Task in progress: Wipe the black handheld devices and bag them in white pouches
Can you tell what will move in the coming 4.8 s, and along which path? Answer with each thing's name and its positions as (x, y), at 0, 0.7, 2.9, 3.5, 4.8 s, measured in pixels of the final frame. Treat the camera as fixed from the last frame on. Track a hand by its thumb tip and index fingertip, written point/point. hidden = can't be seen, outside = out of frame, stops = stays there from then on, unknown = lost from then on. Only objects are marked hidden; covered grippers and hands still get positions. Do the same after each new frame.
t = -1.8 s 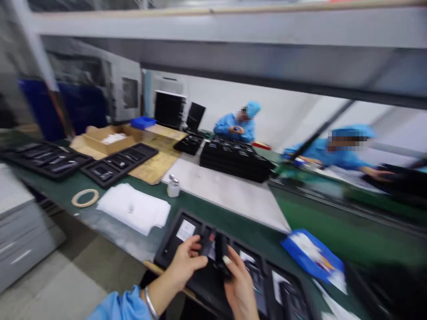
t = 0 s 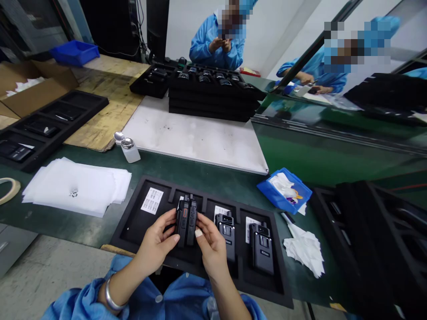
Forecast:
black handheld device: (182, 221) (176, 230) (201, 276) (174, 302) outside
black handheld device: (191, 222) (190, 220) (189, 234) (194, 250) (193, 257)
left hand: (179, 234)/(175, 209) (178, 231)/(167, 204) (185, 242)/(183, 213) (183, 262)/(180, 222) (168, 215)/(184, 235)
right hand: (196, 228)/(197, 214) (195, 235)/(198, 220) (181, 262)/(197, 236) (181, 258)/(190, 232) (200, 246)/(192, 231)

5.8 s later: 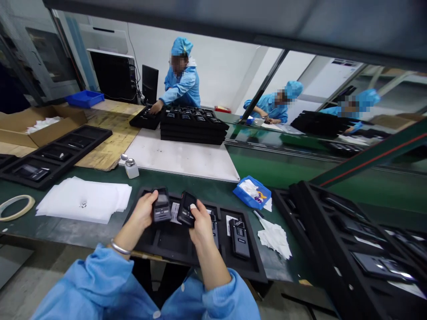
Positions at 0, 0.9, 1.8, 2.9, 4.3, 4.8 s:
black handheld device: (161, 206) (162, 193) (158, 200) stops
black handheld device: (213, 228) (213, 228) (209, 219) (210, 223) hidden hidden
black handheld device: (239, 238) (239, 238) hidden (216, 227) hidden hidden
left hand: (159, 190)/(159, 195) (170, 197)/(163, 182) (215, 215)/(199, 196) (210, 215)/(207, 209) unknown
right hand: (191, 203)/(193, 196) (202, 209)/(210, 197) unknown

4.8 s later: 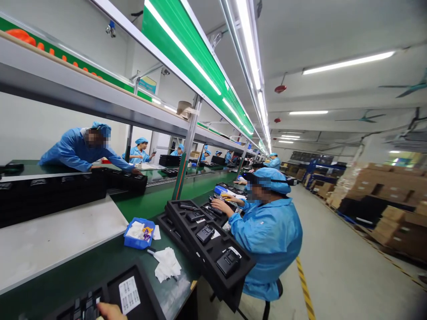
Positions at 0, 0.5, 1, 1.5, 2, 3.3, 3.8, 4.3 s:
black handheld device: hidden (88, 315) outside outside outside outside outside (113, 307)

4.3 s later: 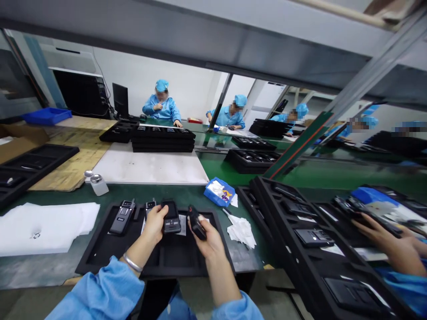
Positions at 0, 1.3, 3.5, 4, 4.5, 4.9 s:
black handheld device: (149, 211) (150, 211) (146, 219) stops
white wiping cloth: (241, 231) (241, 231) (241, 231) (238, 227) (217, 233) (172, 250)
left hand: (169, 205)/(167, 207) (156, 220)/(156, 200) unknown
right hand: (202, 216)/(202, 211) (209, 214)/(211, 211) (234, 237)/(234, 240) (237, 234)/(236, 231) (221, 238)/(217, 235) (176, 258)/(173, 250)

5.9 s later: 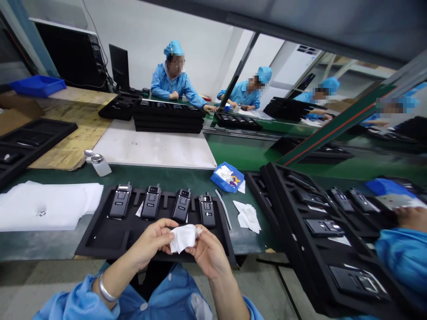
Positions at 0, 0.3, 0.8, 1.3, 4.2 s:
white wiping cloth: (183, 238) (190, 232) (185, 234) (171, 237) (246, 209)
left hand: (177, 234)/(178, 228) (181, 241)/(188, 237) (180, 238)/(183, 243) (168, 221)/(164, 225) unknown
right hand: (197, 229)/(195, 231) (197, 228)/(194, 229) (184, 242)/(186, 226) (200, 230)/(188, 224) (257, 214)/(253, 210)

